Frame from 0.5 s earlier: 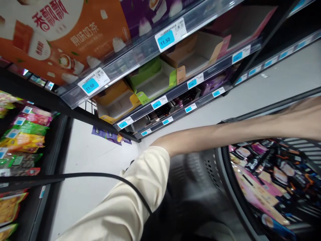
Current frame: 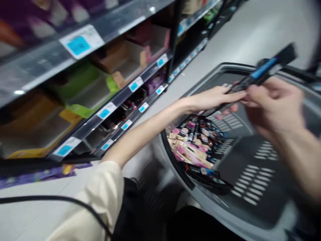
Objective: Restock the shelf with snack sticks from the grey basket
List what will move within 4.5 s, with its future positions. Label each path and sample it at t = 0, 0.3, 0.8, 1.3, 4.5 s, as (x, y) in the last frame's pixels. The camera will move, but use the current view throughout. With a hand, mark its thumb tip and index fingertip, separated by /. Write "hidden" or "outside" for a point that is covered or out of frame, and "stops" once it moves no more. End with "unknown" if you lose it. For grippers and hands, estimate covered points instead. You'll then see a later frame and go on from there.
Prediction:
black and blue stick packet: (253, 78) (270, 84) (271, 81) (270, 74) hidden
left hand: (261, 91)/(255, 103) (267, 83)/(255, 103) (255, 84)/(248, 92) (246, 63)/(239, 68) unknown

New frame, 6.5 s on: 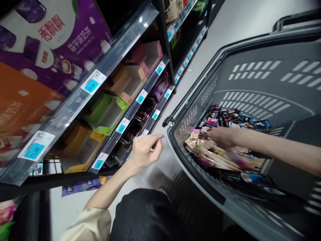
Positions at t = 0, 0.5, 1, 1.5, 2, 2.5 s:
pink stick packet: (231, 134) (229, 76) (198, 90) (207, 101) (219, 91) (226, 87)
left hand: (160, 138)/(165, 138) (195, 109)/(189, 103) (195, 96)/(182, 94) (215, 109)/(199, 102) (222, 114)/(205, 99) (209, 97)/(210, 101)

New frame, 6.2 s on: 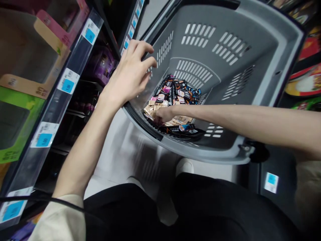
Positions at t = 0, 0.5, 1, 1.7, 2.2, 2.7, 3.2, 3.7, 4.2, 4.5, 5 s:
beige stick packet: hidden (166, 103) (169, 102) (108, 14) (132, 24) (135, 32) (144, 11) (143, 14) hidden (16, 4) hidden
left hand: (156, 79)/(160, 72) (153, 80)/(160, 72) (153, 77)/(158, 66) (126, 27)/(129, 31) (145, 47)/(139, 41) (149, 55)/(136, 46) (151, 68)/(139, 55) (138, 48)/(145, 47) (91, 0)/outside (41, 36)/(41, 25) (28, 57)/(23, 51)
right hand: (164, 121)/(160, 125) (161, 90)/(156, 91) (169, 95)/(165, 95) (135, 85)/(143, 74) (134, 72)/(147, 72) (135, 56)/(149, 55) (143, 36)/(157, 42) (138, 40)/(153, 45) (151, 47)/(151, 46) (147, 60)/(148, 59) (144, 66)/(145, 66)

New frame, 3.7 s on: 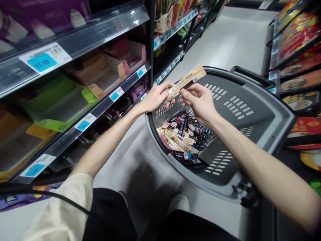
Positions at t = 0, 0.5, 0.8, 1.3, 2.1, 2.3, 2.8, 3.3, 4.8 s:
beige stick packet: (185, 83) (168, 49) (126, 62) hidden hidden hidden (111, 87) stops
pink stick packet: hidden hidden hidden hidden hidden hidden (164, 147) (166, 135) (184, 77)
left hand: (173, 91)/(177, 91) (159, 67)/(160, 63) (122, 71)/(124, 66) (106, 76)/(104, 72) (120, 76)/(113, 79) (130, 69)/(127, 72) (179, 119)/(179, 120) (171, 111)/(179, 111) (178, 91)/(174, 95)
right hand: (176, 89)/(183, 92) (181, 93)/(181, 92) (176, 98)/(176, 97) (173, 101)/(173, 101) (169, 109)/(169, 110) (170, 127)/(167, 128) (167, 151)/(164, 152) (165, 129)/(165, 129) (173, 106)/(174, 108)

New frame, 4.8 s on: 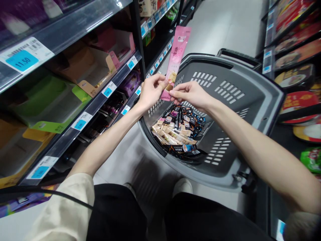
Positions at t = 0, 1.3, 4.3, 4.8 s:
pink stick packet: (175, 62) (116, 37) (124, 55) (124, 55)
black and blue stick packet: (192, 149) hidden (184, 67) (181, 83)
left hand: (171, 78)/(167, 83) (117, 39)/(114, 38) (176, 66)/(183, 60) (191, 108)/(162, 119)
right hand: (166, 94)/(168, 96) (167, 138)/(166, 130) (180, 79)/(187, 81) unknown

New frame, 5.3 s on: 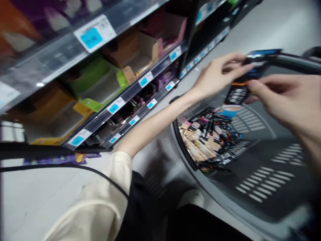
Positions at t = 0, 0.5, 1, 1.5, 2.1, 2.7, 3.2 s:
black and blue stick packet: (244, 80) (247, 88) (253, 79) (266, 73) (255, 75) (288, 62) (300, 62)
left hand: (249, 67)/(255, 69) (251, 72)/(248, 70) (243, 95)/(242, 79) (243, 102)/(241, 85) (265, 86)/(248, 92) (246, 89)/(249, 85) unknown

